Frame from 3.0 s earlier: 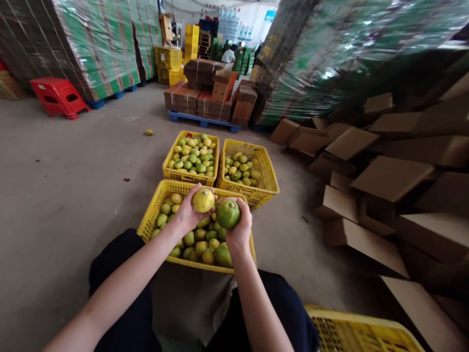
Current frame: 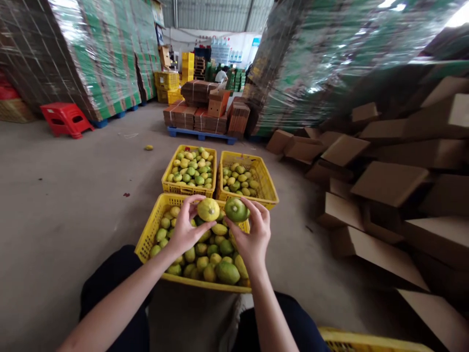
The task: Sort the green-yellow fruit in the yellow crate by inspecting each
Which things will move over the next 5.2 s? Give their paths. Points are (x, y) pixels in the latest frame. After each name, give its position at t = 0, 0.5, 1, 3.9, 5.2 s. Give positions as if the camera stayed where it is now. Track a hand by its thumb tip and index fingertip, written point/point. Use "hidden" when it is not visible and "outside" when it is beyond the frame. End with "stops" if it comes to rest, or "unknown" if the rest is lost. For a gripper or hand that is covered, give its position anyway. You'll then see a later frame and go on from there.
yellow lemon-like fruit: (208, 209) (213, 204) (197, 210) hidden hidden
dark green fruit: (236, 209) (237, 206) hidden (202, 253) (241, 182)
left hand: (216, 222)/(203, 199) (212, 214)/(206, 194) (203, 205)/(200, 188) (165, 264)/(167, 269) (173, 247)/(174, 243)

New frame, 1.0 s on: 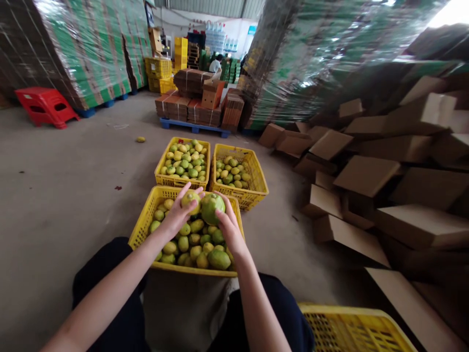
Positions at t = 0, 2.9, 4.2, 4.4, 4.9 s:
dark green fruit: hidden (196, 243) (234, 175) stops
left hand: (196, 196)/(193, 180) (159, 255)/(161, 259) (167, 238)/(168, 234) (170, 233)/(174, 224) (170, 237)/(173, 231)

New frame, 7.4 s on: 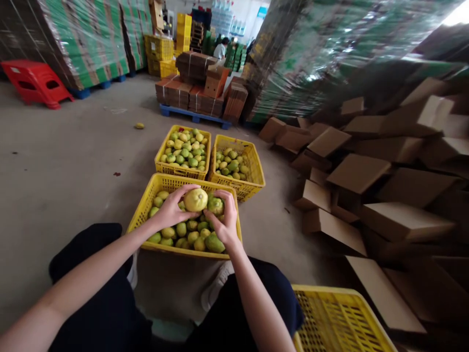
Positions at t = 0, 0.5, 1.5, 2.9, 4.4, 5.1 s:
ridged green-yellow fruit: (215, 204) (208, 201) hidden (187, 184) (175, 187) (176, 175)
large pale yellow fruit: (196, 200) (190, 195) (190, 193) (208, 184) (212, 191) (224, 189)
left hand: (200, 212)/(199, 188) (194, 208)/(195, 183) (186, 181)/(189, 181) (192, 193)/(192, 172) (172, 176)/(187, 169) (168, 164)/(171, 156)
right hand: (205, 209)/(211, 197) (199, 205)/(204, 190) (197, 183)/(188, 188) (198, 190)/(210, 174) (218, 181)/(206, 182) (233, 176)/(227, 168)

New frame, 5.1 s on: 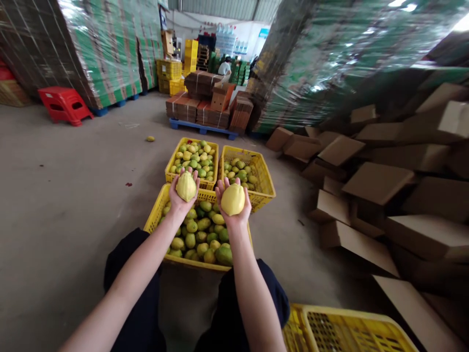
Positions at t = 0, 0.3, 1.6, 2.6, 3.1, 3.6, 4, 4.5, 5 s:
ridged green-yellow fruit: (186, 186) (200, 200) (191, 198) (192, 212) (190, 218) (194, 189) stops
large pale yellow fruit: (233, 199) (221, 197) (208, 202) (218, 215) (220, 224) (215, 192) (218, 190) (216, 190) (213, 189)
left hand: (179, 175)/(182, 168) (195, 184)/(198, 179) (189, 188)/(196, 179) (187, 183)/(185, 198) (188, 181)/(182, 203) (184, 177)/(192, 175) (187, 175)/(192, 172) (183, 178)/(192, 171) (187, 179)/(191, 170)
right hand: (242, 187)/(235, 179) (228, 182)/(225, 180) (220, 192)/(210, 188) (226, 199)/(225, 206) (230, 216)/(225, 215) (221, 186)/(218, 183) (227, 181)/(219, 181) stops

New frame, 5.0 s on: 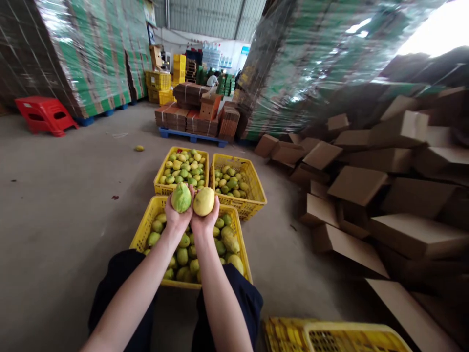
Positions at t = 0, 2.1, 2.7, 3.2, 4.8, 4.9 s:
large pale yellow fruit: (204, 200) (248, 218) (219, 224) (238, 174) (223, 175) (223, 175)
left hand: (176, 191)/(180, 182) (178, 168)/(177, 169) unknown
right hand: (215, 193)/(206, 190) (263, 212)/(255, 205) (223, 224)/(220, 227) (255, 178)/(245, 178) (244, 213)/(241, 205) (241, 214)/(240, 206)

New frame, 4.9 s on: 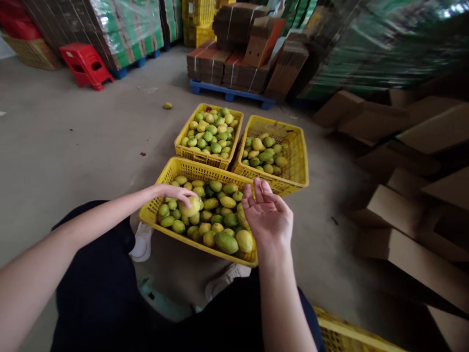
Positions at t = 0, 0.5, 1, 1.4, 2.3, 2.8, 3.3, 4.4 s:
yellow oval fruit: (190, 205) (153, 176) (143, 169) (150, 175) (167, 175) (178, 174) (190, 165) (201, 173)
large light green fruit: hidden hidden hidden hidden hidden (234, 194) (230, 192) (226, 186)
left hand: (189, 207)/(196, 205) (149, 162)/(154, 160) (137, 160)/(142, 155) (146, 163)/(149, 159) (159, 167)/(169, 165) (172, 166)/(184, 166) (182, 157)/(196, 155) (200, 185)/(194, 159)
right hand: (262, 191)/(263, 182) (224, 207)/(225, 204) (189, 198)/(190, 199) (197, 214)/(197, 211) (186, 211)/(191, 205) (227, 193)/(235, 188) (234, 186)/(231, 186) (211, 191)/(235, 176)

